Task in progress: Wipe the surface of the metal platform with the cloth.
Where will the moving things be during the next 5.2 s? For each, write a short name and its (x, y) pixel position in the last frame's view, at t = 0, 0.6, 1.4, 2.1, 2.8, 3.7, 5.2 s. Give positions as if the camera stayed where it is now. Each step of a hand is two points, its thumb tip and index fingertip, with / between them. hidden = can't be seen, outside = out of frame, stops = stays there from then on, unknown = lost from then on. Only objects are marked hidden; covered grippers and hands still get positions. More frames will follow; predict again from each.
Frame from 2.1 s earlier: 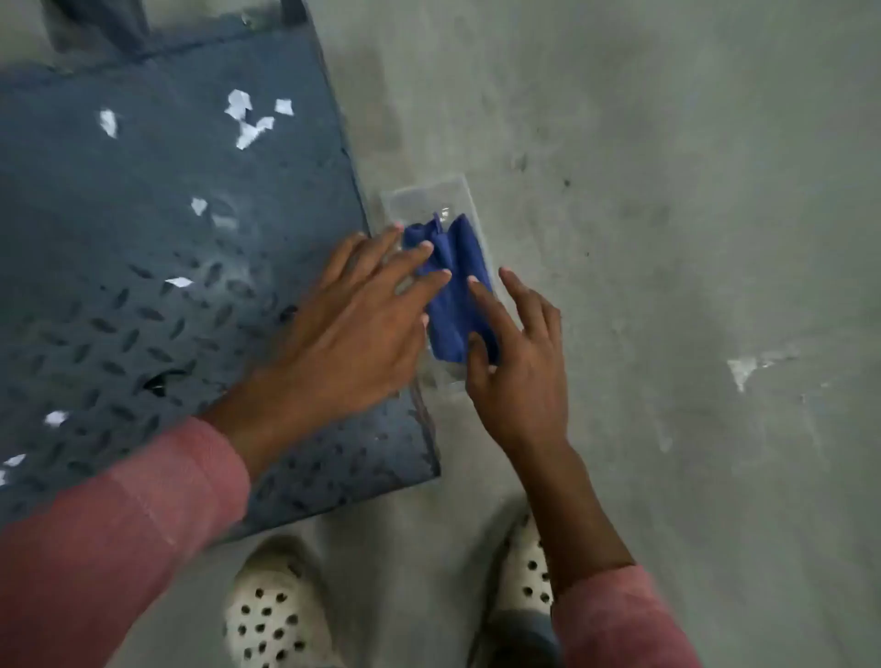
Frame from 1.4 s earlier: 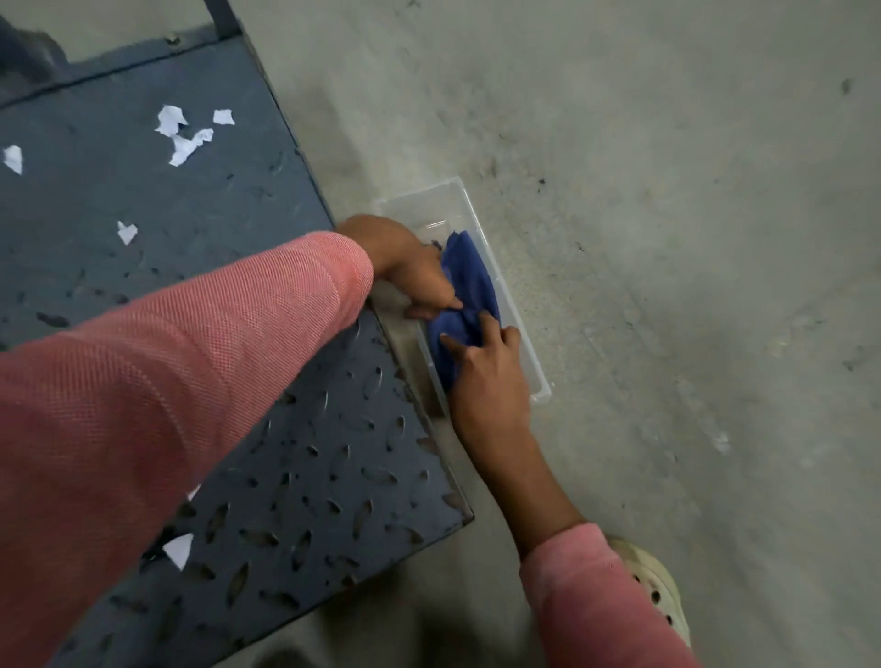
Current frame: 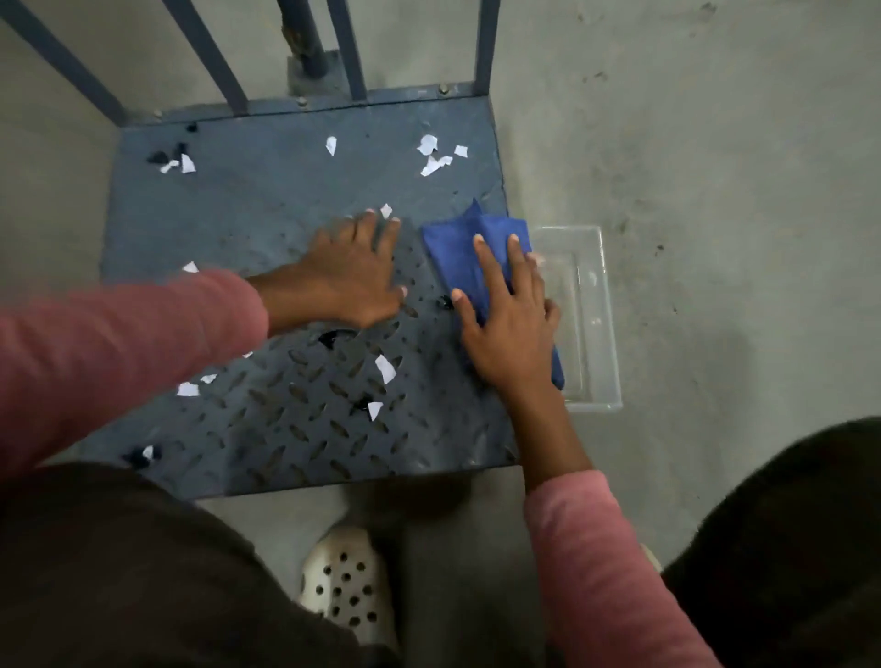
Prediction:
blue cloth: (489, 275) (478, 240) (401, 179) (345, 175) (455, 203) (452, 158) (470, 130)
bunch of white paper scraps: (438, 156) (438, 156) (419, 124) (303, 190) (271, 173) stops
left hand: (405, 280)/(384, 209) (398, 282)/(375, 242) (395, 285)/(351, 238) (398, 282)/(351, 236) (400, 283)/(355, 234) (388, 272)/(355, 229) (389, 274)/(356, 229)
right hand: (460, 290)/(485, 242) (465, 278)/(487, 231) (398, 187)/(395, 159) (365, 202)/(323, 154) (435, 221)/(431, 185) (438, 171)/(449, 136) (455, 148)/(465, 115)

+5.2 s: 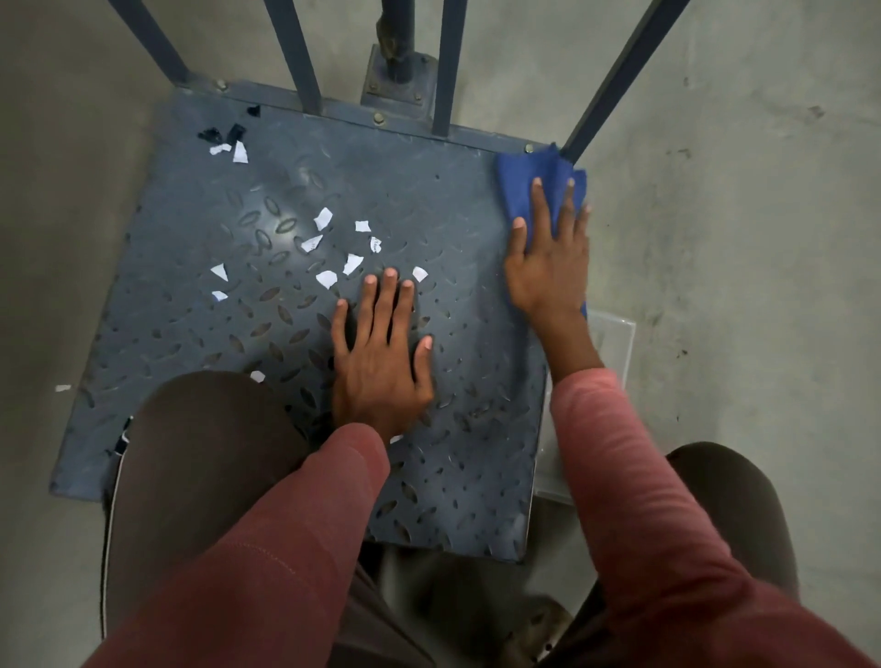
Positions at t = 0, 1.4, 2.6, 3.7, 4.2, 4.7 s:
blue cloth: (544, 207) (548, 224) (485, 212) (515, 295) (501, 383) (520, 237)
right hand: (523, 221)/(543, 187) (534, 236)/(548, 204) (507, 248)/(493, 191) (509, 322)/(507, 266) (496, 417)/(494, 361) (519, 259)/(516, 212)

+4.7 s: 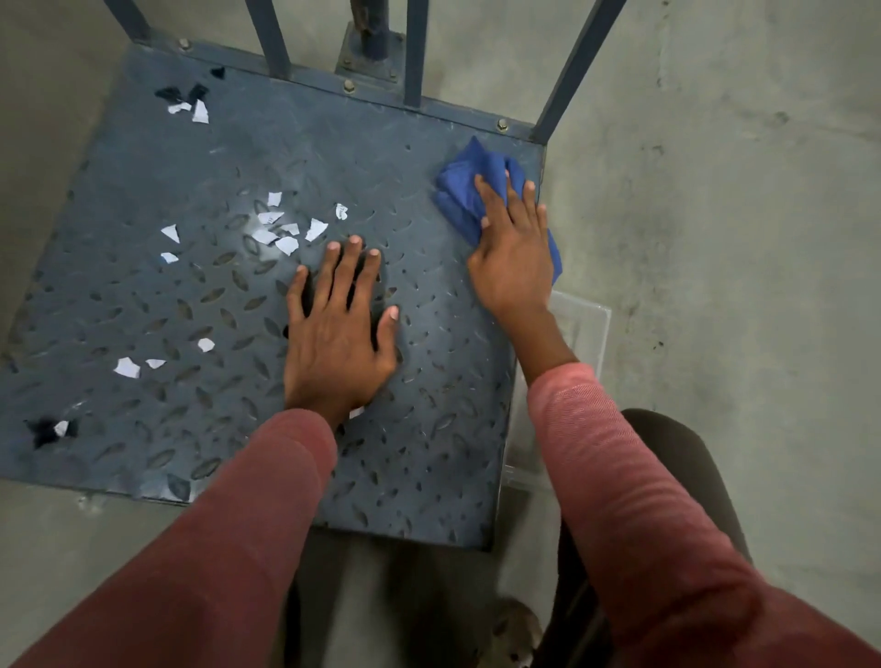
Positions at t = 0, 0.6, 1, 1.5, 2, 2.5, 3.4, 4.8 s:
blue cloth: (493, 209) (482, 283) (474, 407) (378, 332) (328, 363) (349, 409) (401, 480) (472, 238)
left hand: (385, 306)/(366, 249) (367, 318)/(364, 265) (349, 329)/(352, 273) (254, 380)/(252, 315) (248, 382)/(244, 323) (240, 392)/(237, 335) (283, 409)/(284, 344) (274, 300)/(261, 242)
right hand: (492, 232)/(489, 184) (462, 308)/(472, 250) (454, 413)/(474, 368) (380, 365)/(391, 300) (339, 398)/(351, 335) (343, 439)/(354, 378) (370, 487)/(406, 450) (441, 236)/(478, 202)

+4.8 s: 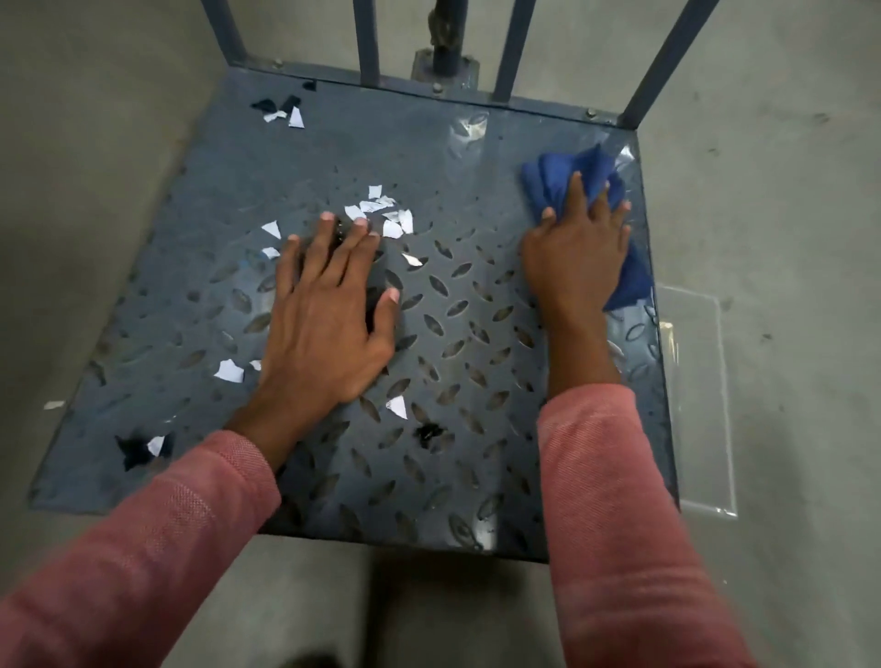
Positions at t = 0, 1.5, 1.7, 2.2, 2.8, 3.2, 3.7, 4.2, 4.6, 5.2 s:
blue cloth: (584, 218) (600, 316) (431, 284) (524, 464) (553, 477) (439, 360) (419, 355) (497, 262) (551, 347) (580, 289)
left hand: (390, 287)/(368, 231) (357, 325)/(354, 268) (350, 339)/(349, 282) (348, 403)/(346, 338) (343, 427)/(337, 359) (335, 428)/(320, 355) (320, 372)/(290, 306) (378, 394)/(345, 324) (379, 399)/(337, 330) (416, 398)/(401, 320)
right hand: (553, 217)/(586, 181) (566, 316)/(603, 276) (411, 307)/(420, 249) (485, 472)/(517, 417) (516, 476)/(565, 429) (403, 378)/(433, 320) (389, 372)/(420, 314) (465, 264)/(502, 223) (518, 346)/(554, 303) (548, 292)/(572, 249)

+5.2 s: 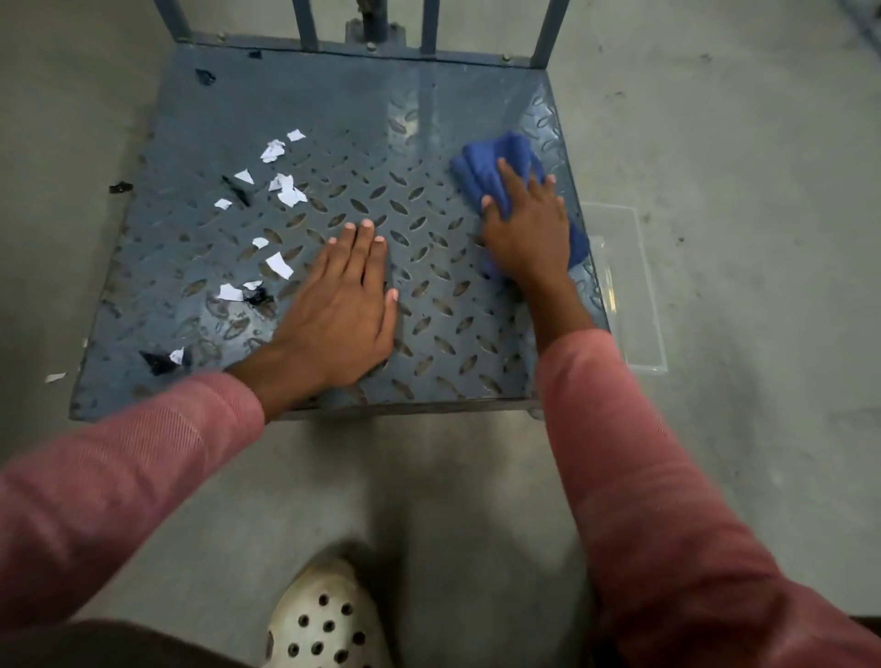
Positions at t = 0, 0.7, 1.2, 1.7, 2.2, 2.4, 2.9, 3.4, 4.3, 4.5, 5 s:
blue cloth: (515, 196) (512, 245) (502, 289) (519, 313) (529, 301) (531, 203) (490, 188) (499, 177) (474, 86) (515, 97) (529, 84)
left hand: (394, 289)/(371, 237) (437, 220)/(410, 168) (433, 224)/(408, 175) (434, 222)/(408, 175) (416, 219)/(410, 172) (416, 217)/(410, 169) (429, 189)/(416, 144) (426, 156)/(419, 121) (423, 122)/(406, 87) stops
right hand: (489, 200)/(504, 165) (489, 254)/(511, 210) (469, 298)/(501, 252) (485, 321)/(518, 273) (500, 308)/(537, 267) (503, 204)/(536, 170) (467, 192)/(492, 152) (480, 190)/(499, 147) (458, 98)/(464, 67) (496, 106)/(505, 85) (526, 100)/(520, 81)

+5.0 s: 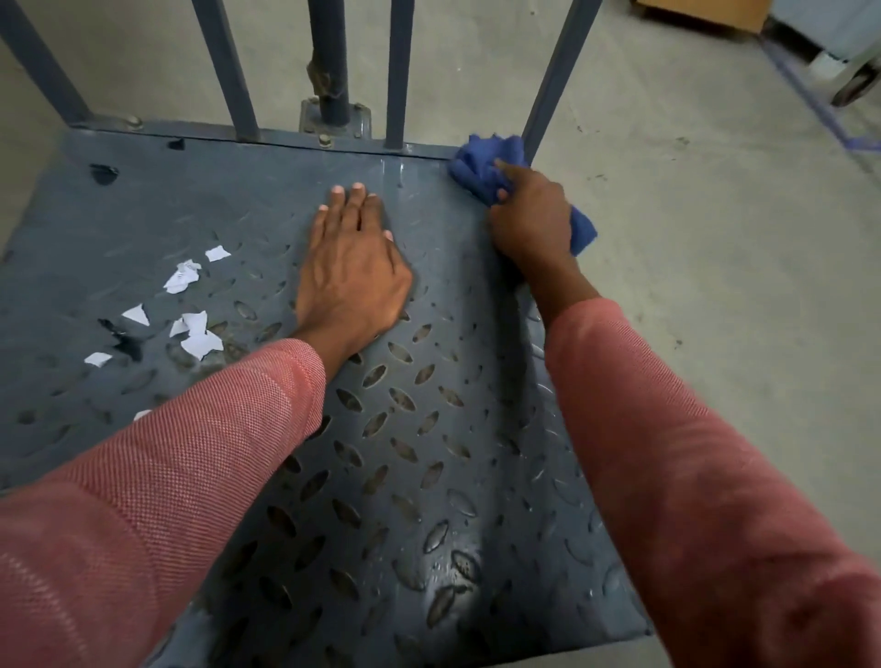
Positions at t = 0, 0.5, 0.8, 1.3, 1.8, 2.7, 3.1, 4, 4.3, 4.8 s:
blue cloth: (512, 186) (465, 224) (431, 253) (492, 305) (484, 353) (581, 514) (591, 542) (565, 368) (600, 519) (534, 317)
left hand: (389, 236)/(365, 190) (386, 242)/(355, 192) (366, 282)/(346, 227) (350, 362)/(327, 293) (362, 403)/(338, 325) (381, 419)/(347, 344) (402, 427)/(378, 351) (454, 443)/(430, 359) (470, 415)/(443, 335) (486, 367)/(459, 297)
right hand: (510, 204)/(502, 180) (459, 252)/(441, 206) (428, 283)/(404, 236) (478, 330)/(470, 286) (480, 398)/(459, 331) (529, 545)/(558, 463) (550, 562)/(577, 495) (548, 394)/(570, 335) (572, 540)/(609, 472) (527, 342)/(542, 288)

